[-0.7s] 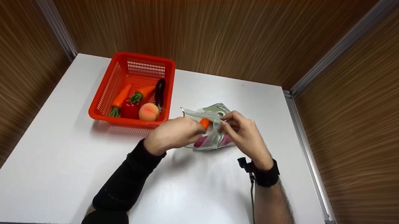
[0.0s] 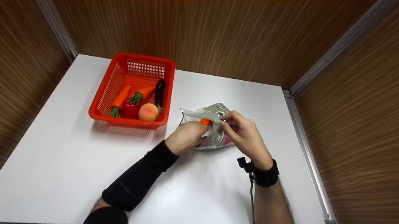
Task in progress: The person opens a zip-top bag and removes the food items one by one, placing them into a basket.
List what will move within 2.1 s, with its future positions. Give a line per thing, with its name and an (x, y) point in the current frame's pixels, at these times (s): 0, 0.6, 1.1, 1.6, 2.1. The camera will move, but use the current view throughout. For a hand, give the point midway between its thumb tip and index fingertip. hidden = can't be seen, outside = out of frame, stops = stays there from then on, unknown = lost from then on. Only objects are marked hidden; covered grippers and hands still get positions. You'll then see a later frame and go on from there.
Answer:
left hand: (208, 131) (202, 136) (209, 119) (204, 123) (192, 129)

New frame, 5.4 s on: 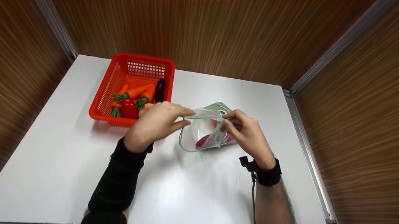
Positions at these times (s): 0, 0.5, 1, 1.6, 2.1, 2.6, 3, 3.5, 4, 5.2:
purple sweet potato: (210, 140) (210, 140) (210, 140) (211, 140) (212, 132) (212, 128) (208, 135) (205, 125) (205, 123) (202, 130)

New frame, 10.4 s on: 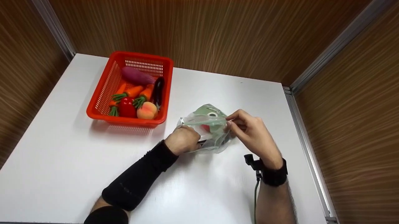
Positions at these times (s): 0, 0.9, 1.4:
right hand: (230, 121) (229, 121) (236, 114)

